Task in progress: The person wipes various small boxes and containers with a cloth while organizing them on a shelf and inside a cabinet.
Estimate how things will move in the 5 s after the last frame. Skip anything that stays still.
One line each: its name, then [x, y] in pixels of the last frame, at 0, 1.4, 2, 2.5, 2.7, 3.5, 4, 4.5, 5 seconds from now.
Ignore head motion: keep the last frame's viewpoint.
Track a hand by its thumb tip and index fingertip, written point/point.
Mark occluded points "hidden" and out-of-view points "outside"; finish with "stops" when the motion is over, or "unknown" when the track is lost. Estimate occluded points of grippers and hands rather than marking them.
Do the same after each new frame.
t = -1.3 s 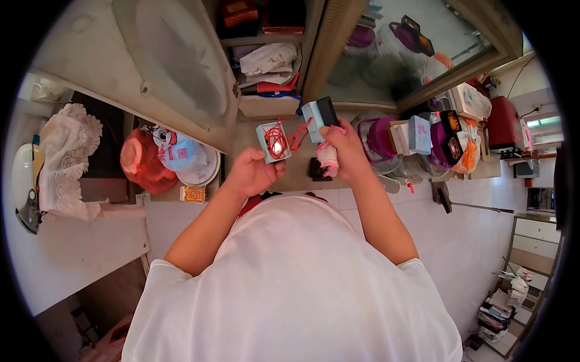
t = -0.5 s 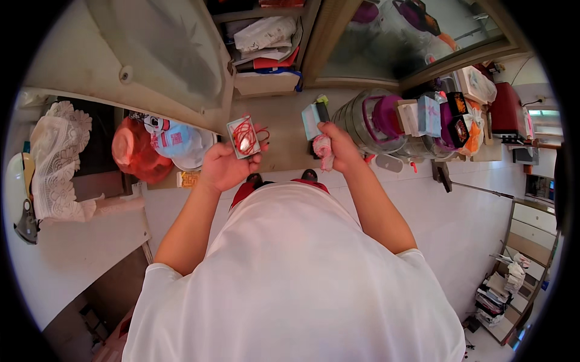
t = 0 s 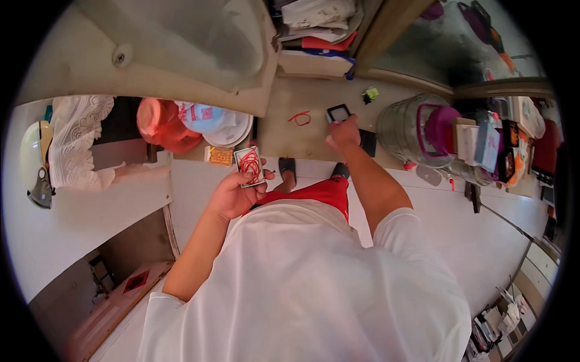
small open box with red cord necklace: [249, 167] [283, 130] [283, 130] [283, 130] [284, 134] [310, 144] [358, 142] [370, 128] [346, 136]
pink and white cloth: [331, 143] [333, 148] [334, 175] [317, 170] [301, 168] [316, 172] [370, 180] [374, 179] [348, 187]
red string bracelet: [301, 119] [301, 119] [303, 114] [280, 133] [281, 134] [308, 138] [353, 140] [366, 125] [345, 138]
left hand: [247, 171]/[263, 159] [270, 142]/[274, 143] [302, 122]/[303, 119] [275, 136]/[273, 136] [278, 138]/[277, 138] [302, 144]/[300, 149] [343, 142]/[340, 145] [356, 126]/[347, 129] [338, 131]/[325, 134]
right hand: [332, 122]/[346, 120] [335, 127]/[355, 123] [328, 160]/[334, 154] [312, 152]/[310, 153] [297, 147]/[297, 141] [316, 145]/[317, 146] [374, 160]/[372, 149] [376, 160]/[390, 131] [351, 164]/[356, 157]

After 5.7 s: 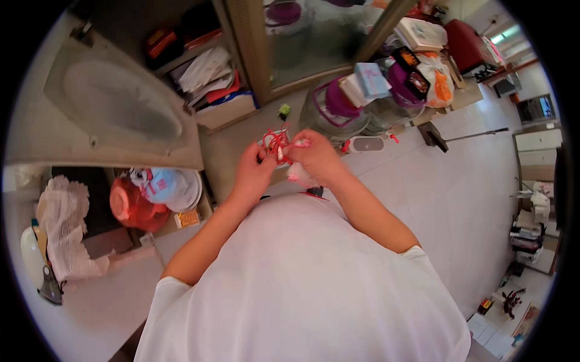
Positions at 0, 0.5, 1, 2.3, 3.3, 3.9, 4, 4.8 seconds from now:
small open box with red cord necklace: [276, 148] [343, 151] [445, 96] [420, 72] stops
black square display frame: [269, 148] [269, 148] [269, 148] [269, 148] [269, 148] [269, 148] [269, 148] [255, 174]
pink and white cloth: [299, 170] [354, 181] [446, 120] [431, 96] [443, 128] [305, 184] [288, 181] hidden
small pale green pendant: hidden hidden hidden hidden hidden [237, 196] [232, 204] [213, 224]
left hand: [273, 155]/[266, 161] [334, 153]/[321, 160] [315, 157]/[310, 159] [285, 174]/[281, 178] [253, 173]/[251, 177] [237, 196]/[237, 191] [233, 204]/[233, 199] [216, 223]/[216, 219]
right hand: [286, 149]/[292, 146] [345, 152]/[345, 148] [448, 98]/[446, 101] [424, 74]/[425, 79] [457, 109]/[453, 110] [292, 167]/[290, 162] [276, 166]/[278, 153] [258, 182]/[259, 166]

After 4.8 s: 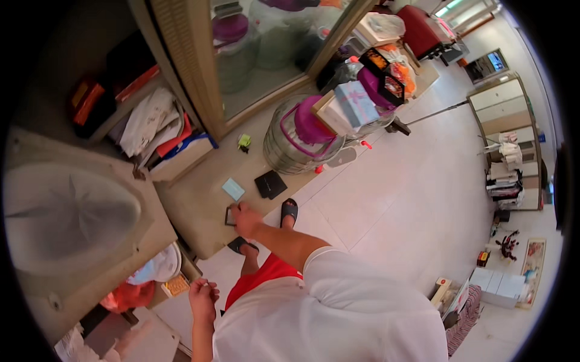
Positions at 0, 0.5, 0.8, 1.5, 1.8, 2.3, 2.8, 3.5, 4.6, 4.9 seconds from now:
small light blue box lid: [233, 188] [238, 184] [229, 183] [352, 181] [349, 169] [339, 166] [380, 149] [377, 112] hidden hidden
pink and white cloth: hidden hidden [237, 213] [347, 209] [343, 196] [340, 192] [371, 166] [370, 178] [329, 210] [293, 227]
small pale green pendant: [205, 284] [205, 291] [208, 296] hidden hidden hidden hidden hidden [275, 210] [273, 213]
left hand: [207, 282]/[206, 278] [207, 291]/[206, 286] [209, 295]/[207, 289] [243, 226]/[244, 221] [249, 218]/[249, 213] [243, 230]/[241, 225] [245, 232]/[241, 225] [263, 222]/[261, 220] [251, 205]/[255, 201] [251, 209]/[255, 201]
right hand: [237, 223]/[234, 205] [242, 201]/[247, 185] [233, 192]/[241, 183] [348, 189]/[352, 186] [347, 176]/[354, 172] [341, 173]/[347, 167] [380, 149]/[381, 153] [374, 161]/[371, 167] [313, 189]/[310, 192] [265, 207]/[267, 210]

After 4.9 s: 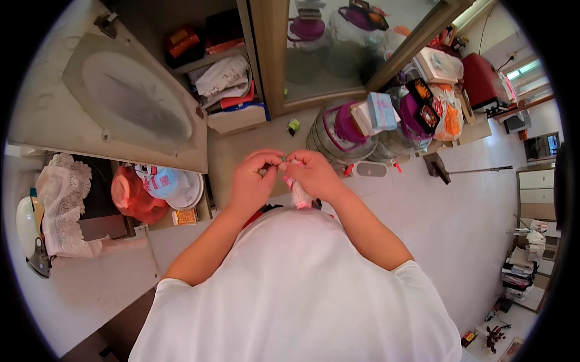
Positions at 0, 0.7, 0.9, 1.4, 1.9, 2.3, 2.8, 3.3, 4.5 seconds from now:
pink and white cloth: [298, 191] [328, 204] [339, 217] [354, 221] [366, 227] [342, 207] [347, 216] [369, 224] [389, 185]
small pale green pendant: [284, 160] [250, 186] [254, 189] [258, 183] [258, 183] [258, 183] [258, 183] [258, 183] hidden
black box with white lining: [301, 169] [301, 169] [301, 169] [301, 169] [286, 156] [281, 156] [277, 178] hidden hidden
blue gift box with purple bow: [382, 111] [382, 111] [382, 111] [382, 111] [382, 111] [382, 111] [382, 111] [382, 111] [374, 97]
left hand: [272, 164]/[277, 159] [248, 185]/[247, 185] [253, 191]/[253, 190] [288, 178]/[275, 171] [291, 158]/[280, 156] [264, 158]/[289, 158] [284, 187]/[267, 168] [316, 179]/[291, 161] [376, 119]/[366, 68]
right hand: [282, 165]/[284, 170] [320, 181]/[321, 179] [333, 193]/[332, 195] [349, 198]/[347, 200] [364, 205]/[360, 206] [340, 185]/[336, 184] [344, 194]/[340, 195] [367, 203]/[363, 205] [397, 159]/[392, 154]

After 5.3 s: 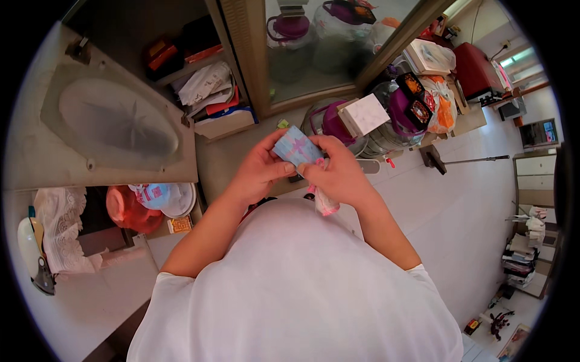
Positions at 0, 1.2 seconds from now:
pink and white cloth: [325, 197] [309, 196]
blue gift box with purple bow: [298, 149] [281, 153]
left hand: [292, 165]/[287, 128] [272, 155]/[272, 134]
right hand: [305, 164]/[309, 141] [293, 166]/[296, 137]

